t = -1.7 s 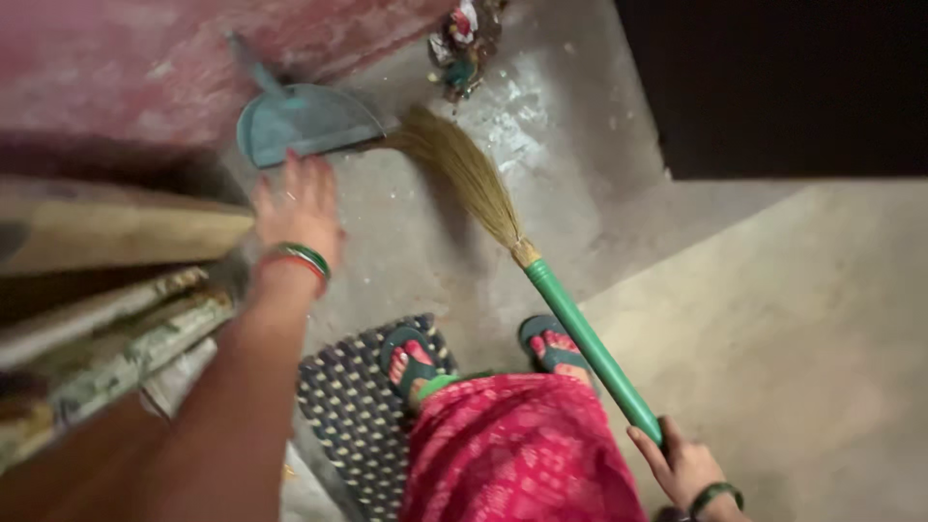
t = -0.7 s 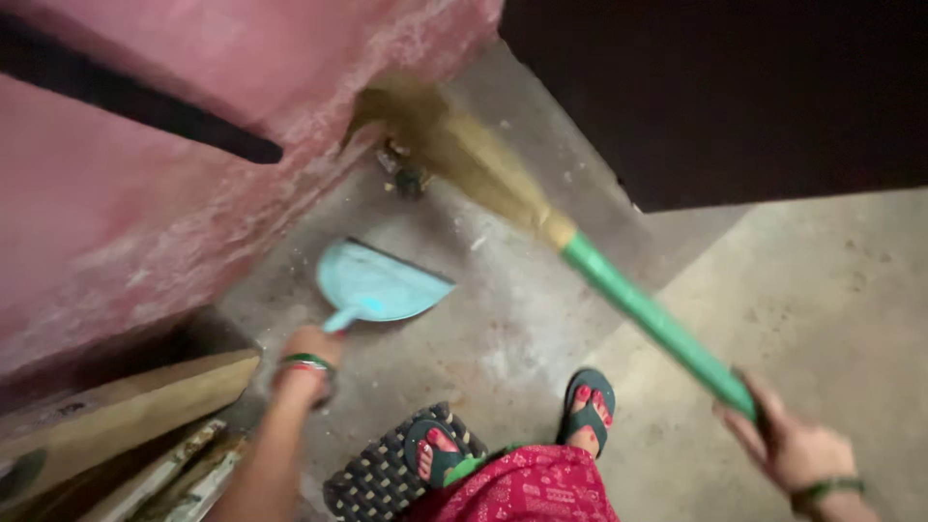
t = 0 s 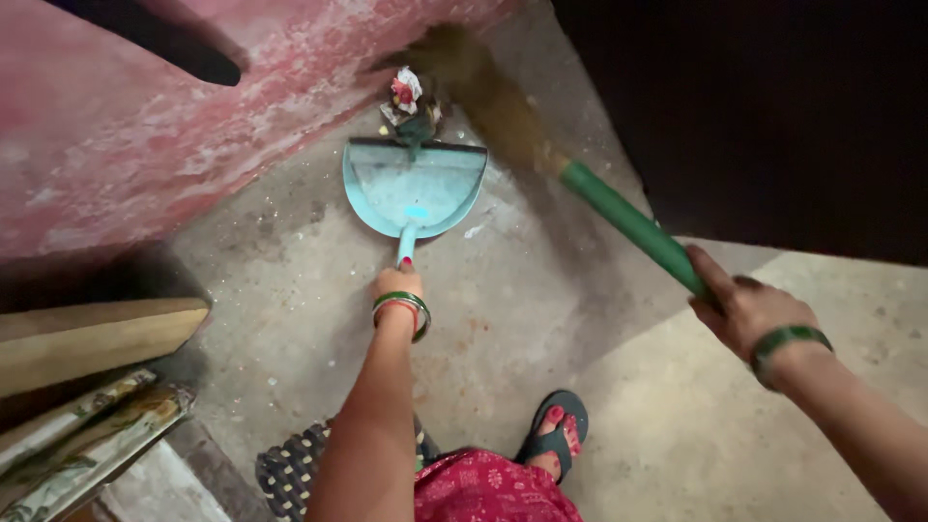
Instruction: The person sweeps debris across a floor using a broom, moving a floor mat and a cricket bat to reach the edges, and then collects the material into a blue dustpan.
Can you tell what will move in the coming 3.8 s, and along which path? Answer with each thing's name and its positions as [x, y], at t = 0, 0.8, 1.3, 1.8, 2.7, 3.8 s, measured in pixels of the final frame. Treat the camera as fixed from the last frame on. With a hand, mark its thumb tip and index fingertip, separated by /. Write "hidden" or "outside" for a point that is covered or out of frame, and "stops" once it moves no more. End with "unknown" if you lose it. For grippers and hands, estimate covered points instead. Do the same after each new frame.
grass broom with green handle: [555, 164] [562, 152] [556, 273] [546, 195] [542, 216] [549, 236]
blue plastic dustpan: [415, 190] [398, 188] [395, 199] [397, 191] [385, 212] [366, 244]
pile of debris with crumpled paper: [412, 107] [401, 126] [382, 185] [394, 179] [388, 205] [372, 232]
left hand: [407, 262]/[403, 279] [366, 259]/[359, 269] [365, 274]/[359, 278] [360, 272]/[359, 261] [341, 288]/[333, 271] [329, 311]/[322, 300]
right hand: [696, 307]/[695, 250] [723, 283]/[714, 226] [742, 420]/[731, 365] [699, 320]/[693, 266] [702, 348]/[693, 292] [663, 385]/[675, 335]

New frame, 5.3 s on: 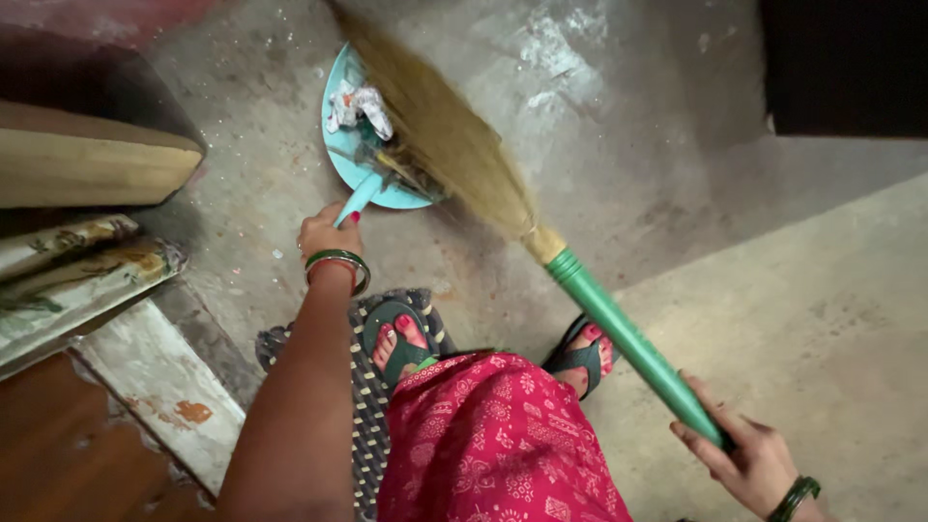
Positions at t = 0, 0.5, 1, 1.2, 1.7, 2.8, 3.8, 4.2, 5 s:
grass broom with green handle: [547, 246] [601, 123] [559, 189] [559, 238] [585, 158] [526, 112] [588, 221] [517, 221] [625, 308]
blue plastic dustpan: [380, 145] [400, 134] [393, 137] [392, 139] [386, 154] [332, 204] [323, 211] [332, 240] [327, 246]
pile of debris with crumpled paper: [371, 130] [393, 128] [391, 129] [383, 134] [378, 154] [319, 205] [313, 211] [319, 242] [314, 250]
left hand: [350, 219]/[344, 203] [356, 218]/[349, 204] [353, 218]/[348, 203] [352, 216]/[347, 200] [340, 240]/[337, 228] [313, 298]/[304, 286] [304, 306]/[292, 291] [312, 331]/[301, 319] [321, 354]/[310, 342]
right hand: [678, 425]/[694, 367] [644, 239]/[673, 215] [568, 229]/[582, 183] [576, 277]/[587, 229] [579, 195]/[610, 155] [541, 166]/[556, 104] [598, 273]/[614, 210] [536, 264]/[546, 213] [640, 373]/[656, 311]

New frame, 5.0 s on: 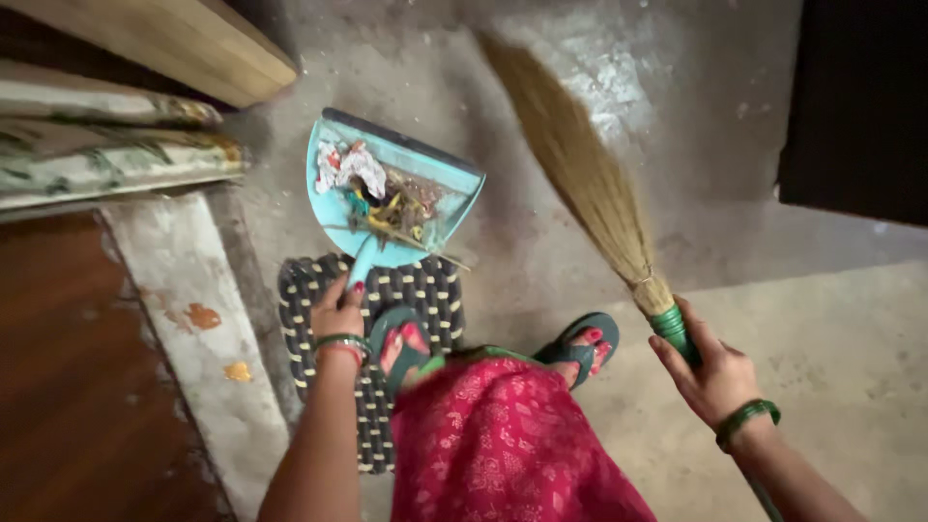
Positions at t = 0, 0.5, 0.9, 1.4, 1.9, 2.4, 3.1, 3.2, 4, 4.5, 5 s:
grass broom with green handle: [652, 296] [468, 305] [502, 258] [442, 236] [540, 316] [581, 242] [619, 115] [605, 159] [601, 205] [620, 293] [557, 291]
blue plastic dustpan: [389, 193] [320, 254] [337, 270] [339, 258] [366, 242] [381, 277] [434, 158] [434, 155] [414, 193] [421, 195] [406, 221]
pile of debris with crumpled paper: [377, 193] [310, 251] [326, 266] [326, 255] [354, 238] [372, 273] [426, 154] [426, 151] [404, 187] [411, 190] [397, 215]
left hand: [356, 288]/[347, 276] [308, 356]/[298, 344] [318, 367]/[312, 355] [310, 358]/[302, 343] [335, 342]/[324, 327] [359, 369]/[348, 356] [402, 234]/[392, 220] [397, 230]/[388, 219] [377, 265]/[368, 250] [379, 272]/[371, 258] [359, 291]/[352, 278]
right hand: [655, 351]/[678, 303] [484, 332]/[486, 292] [500, 294]/[520, 256] [446, 268]/[464, 235] [544, 354]/[561, 311] [587, 275]/[600, 241] [626, 153]/[642, 112] [617, 194]/[626, 153] [602, 238]/[623, 206] [623, 329]/[640, 297] [560, 322]/[579, 294]

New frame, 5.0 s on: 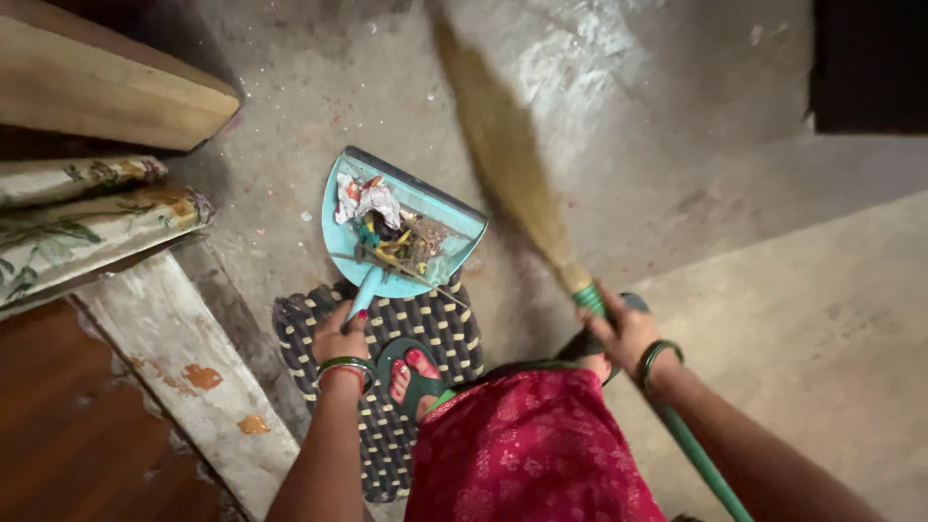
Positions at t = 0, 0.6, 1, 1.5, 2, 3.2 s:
grass broom with green handle: [576, 278] [663, 231] [529, 167] [501, 292] [676, 128] [572, 200]
blue plastic dustpan: [397, 228] [390, 220] [354, 246] [339, 250] [395, 190] [402, 176]
pile of debris with crumpled paper: [386, 223] [377, 216] [343, 240] [325, 240] [381, 185] [390, 169]
left hand: [361, 314]/[351, 301] [356, 313]/[346, 300] [345, 333]/[336, 323] [344, 328]/[336, 320] [376, 279]/[368, 270] [375, 263]/[366, 251]
right hand: [585, 313]/[601, 276] [658, 321]/[662, 298] [559, 258]/[582, 212] [581, 358]/[572, 305] [664, 227]/[689, 200] [612, 288]/[630, 242]

